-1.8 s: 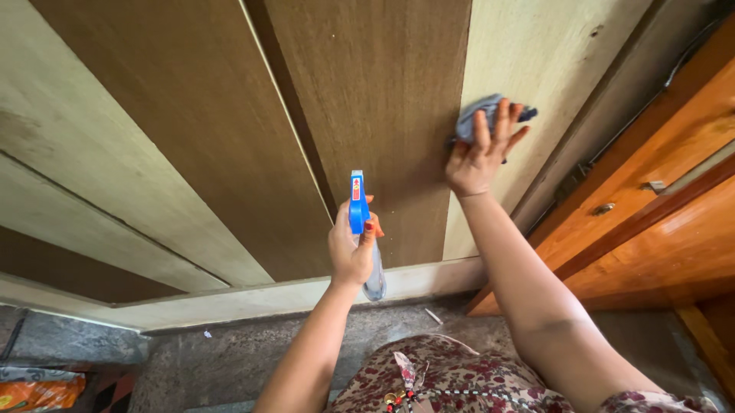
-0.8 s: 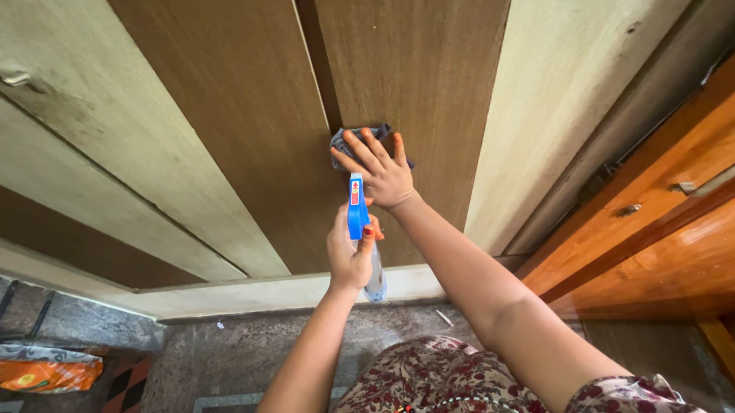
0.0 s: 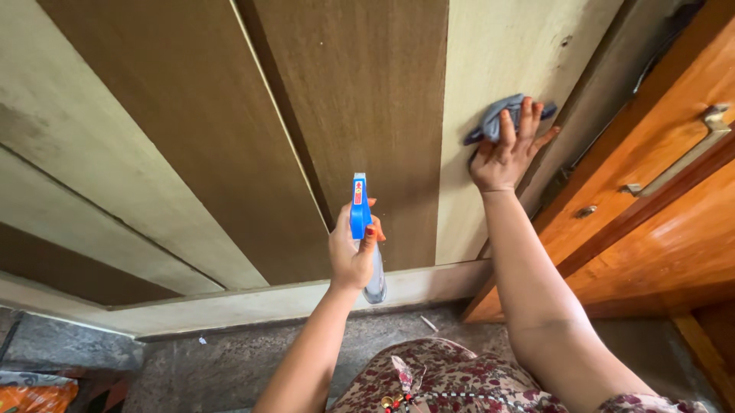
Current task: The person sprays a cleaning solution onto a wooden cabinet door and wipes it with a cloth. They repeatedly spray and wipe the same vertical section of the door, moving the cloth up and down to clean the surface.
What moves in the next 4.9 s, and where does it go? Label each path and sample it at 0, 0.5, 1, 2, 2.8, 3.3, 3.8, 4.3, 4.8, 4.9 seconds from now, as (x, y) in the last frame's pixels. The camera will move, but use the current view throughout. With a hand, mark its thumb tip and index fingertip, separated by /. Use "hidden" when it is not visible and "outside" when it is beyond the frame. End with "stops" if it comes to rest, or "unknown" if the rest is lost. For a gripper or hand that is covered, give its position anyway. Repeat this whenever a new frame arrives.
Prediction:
clear spray bottle with blue head: (363, 229) (369, 231) (357, 231) (322, 243) (330, 252) (360, 244) (362, 237) (349, 243) (323, 251) (317, 254)
blue-grey cloth: (506, 119) (533, 120) (447, 121) (320, 152) (368, 177) (489, 157) (513, 163) (461, 175) (391, 194) (378, 195)
left hand: (373, 229)/(371, 201) (380, 230)/(375, 202) (366, 227)/(362, 203) (329, 240)/(329, 214) (338, 250)/(336, 220) (370, 241)/(366, 213) (372, 233)/(365, 208) (358, 238)/(353, 214) (329, 245)/(323, 221) (324, 248)/(317, 223)
right hand: (492, 135)/(503, 111) (517, 136)/(544, 111) (424, 138)/(439, 116) (314, 178)/(295, 158) (368, 201)/(351, 184) (476, 173)/(475, 157) (492, 178)/(510, 159) (436, 192)/(452, 173) (380, 210)/(373, 196) (370, 212)/(359, 200)

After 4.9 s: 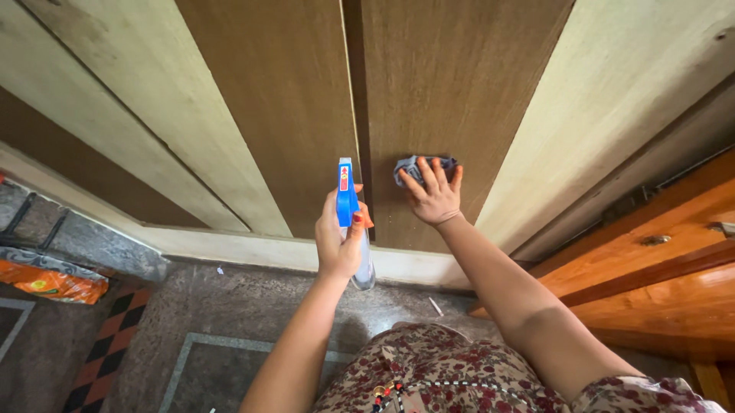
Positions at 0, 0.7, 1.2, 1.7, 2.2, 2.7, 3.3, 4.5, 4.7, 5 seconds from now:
clear spray bottle with blue head: (351, 218) (331, 214) (344, 212) (361, 208) (371, 197) (393, 189) (412, 185) (425, 172) (422, 168) (417, 159)
blue-grey cloth: (421, 170) (375, 168) (399, 173) (445, 184) (503, 182) (550, 183) (601, 139) (635, 42) (606, 26) (534, 10)
left hand: (361, 214)/(358, 187) (341, 212)/(340, 183) (353, 209)/(352, 180) (371, 206)/(370, 178) (380, 196)/(383, 169) (403, 188)/(404, 162) (423, 182)/(423, 158) (441, 171)/(443, 143) (440, 164)/(440, 139) (433, 155)/(434, 131)
right hand: (409, 186)/(401, 171) (373, 187)/(355, 171) (408, 189)/(385, 176) (446, 195)/(429, 186) (490, 191)/(485, 181) (528, 189)/(540, 178) (576, 150)/(605, 129) (588, 64)/(645, 25) (554, 50)/(601, 7) (489, 40)/outside

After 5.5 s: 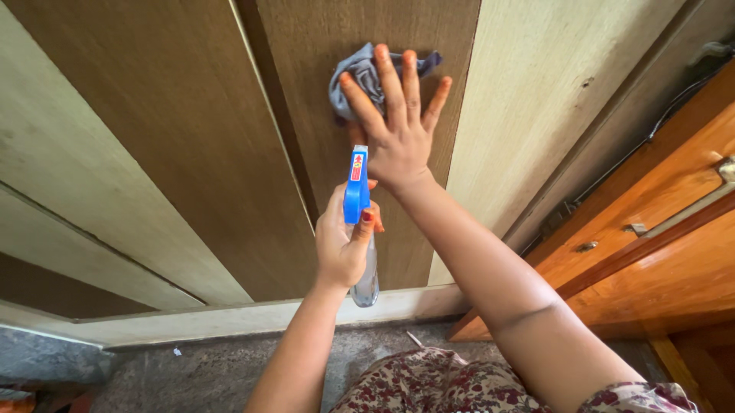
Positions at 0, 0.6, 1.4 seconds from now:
clear spray bottle with blue head: (358, 218) (348, 221) (343, 230)
blue-grey cloth: (373, 83) (327, 103) (330, 182)
left hand: (371, 215)/(371, 186) (359, 217)/(361, 189) (354, 225)/(356, 197)
right hand: (355, 109)/(346, 71) (322, 130)/(297, 101) (331, 208)/(313, 182)

